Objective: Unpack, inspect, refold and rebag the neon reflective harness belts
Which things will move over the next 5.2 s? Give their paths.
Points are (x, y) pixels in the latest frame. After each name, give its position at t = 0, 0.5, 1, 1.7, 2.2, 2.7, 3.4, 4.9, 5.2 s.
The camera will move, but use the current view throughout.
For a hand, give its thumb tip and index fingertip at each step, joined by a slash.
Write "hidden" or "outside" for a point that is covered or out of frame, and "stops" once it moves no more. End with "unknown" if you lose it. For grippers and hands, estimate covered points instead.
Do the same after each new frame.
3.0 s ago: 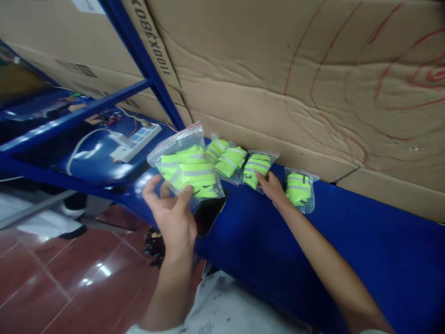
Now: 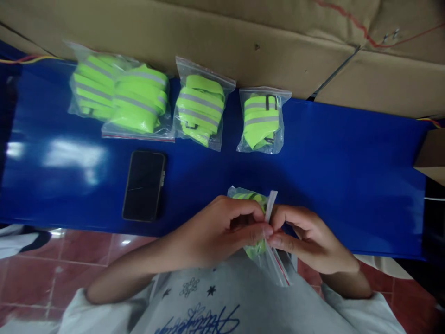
neon reflective harness belt: (252, 215) (240, 193) (252, 201) (265, 194) (271, 190) (296, 196) (267, 201) (364, 189) (352, 200)
clear zip bag: (264, 230) (255, 207) (265, 205) (274, 196) (279, 194) (292, 198) (246, 192) (290, 126) (345, 130)
left hand: (273, 231)/(260, 241) (260, 223)/(254, 234) (277, 233)/(273, 239) (251, 211)/(248, 176) (257, 214)/(258, 178) (243, 213)/(246, 194) (224, 189)/(220, 183) (302, 130)/(284, 105) (358, 172)/(342, 142)
right hand: (267, 239)/(274, 243) (277, 216)/(281, 224) (286, 230)/(279, 214) (283, 205)/(280, 192) (285, 209)/(286, 189) unknown

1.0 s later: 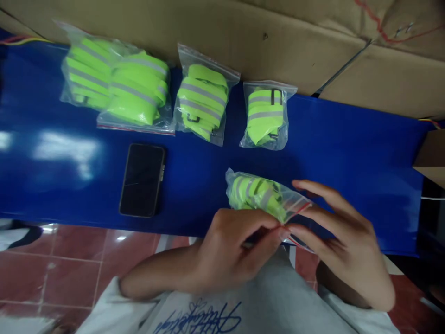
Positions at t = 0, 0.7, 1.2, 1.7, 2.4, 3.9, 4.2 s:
neon reflective harness belt: (256, 196) (267, 190) (274, 186) (303, 191) (270, 196) (366, 186) (353, 198)
clear zip bag: (268, 201) (275, 193) (281, 190) (295, 194) (247, 187) (297, 120) (349, 127)
left hand: (284, 229)/(279, 235) (253, 207)/(250, 171) (259, 210)/(262, 173) (246, 208)/(250, 189) (228, 183)/(224, 177) (316, 120)/(297, 93) (363, 168)/(348, 138)
right hand: (291, 226)/(284, 209) (285, 202)/(282, 188) (287, 205)/(289, 185) unknown

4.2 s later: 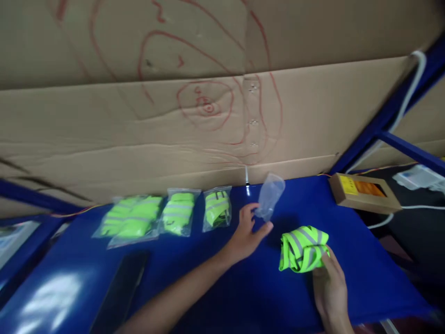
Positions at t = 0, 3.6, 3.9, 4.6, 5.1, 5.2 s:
neon reflective harness belt: (304, 249) (264, 252) (232, 248) (215, 226) (220, 229) (218, 222)
clear zip bag: (268, 197) (242, 231) stops
left hand: (268, 223)/(257, 207) (186, 255)/(178, 245) (178, 249)/(169, 239) (168, 202)/(171, 187) (155, 206)/(159, 192) (167, 215)/(170, 199)
right hand: (321, 249)/(317, 244) (323, 242)/(323, 223) (304, 254)/(294, 231) (260, 198)/(239, 172) (280, 180)/(276, 158) (282, 182)/(279, 161)

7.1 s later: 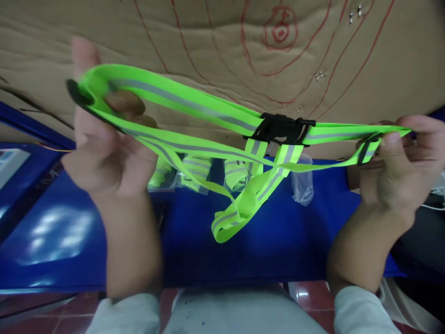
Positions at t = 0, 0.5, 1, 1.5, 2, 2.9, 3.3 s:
neon reflective harness belt: (254, 162) (240, 179) (237, 196) (204, 182) (212, 182) (243, 191) (238, 194)
left hand: (119, 115)/(77, 53) (156, 121)/(155, 101) (220, 182)/(204, 165) (64, 124)/(130, 128) (157, 142)/(151, 135) (245, 192)/(251, 180) (248, 199)/(251, 184)
right hand: (381, 136)/(405, 120) (327, 174)/(319, 162) (241, 211)/(238, 188) (217, 209)/(217, 184) (232, 186)/(229, 191) (244, 197)/(249, 171) (248, 202)/(253, 181)

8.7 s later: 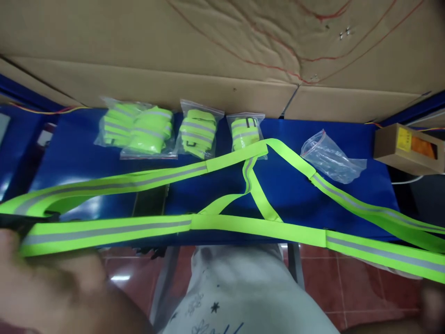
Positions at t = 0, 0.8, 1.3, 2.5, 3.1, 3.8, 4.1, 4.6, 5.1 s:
neon reflective harness belt: hidden (238, 194) (250, 191) (256, 184) (254, 185) (253, 188) (261, 188) hidden (347, 117)

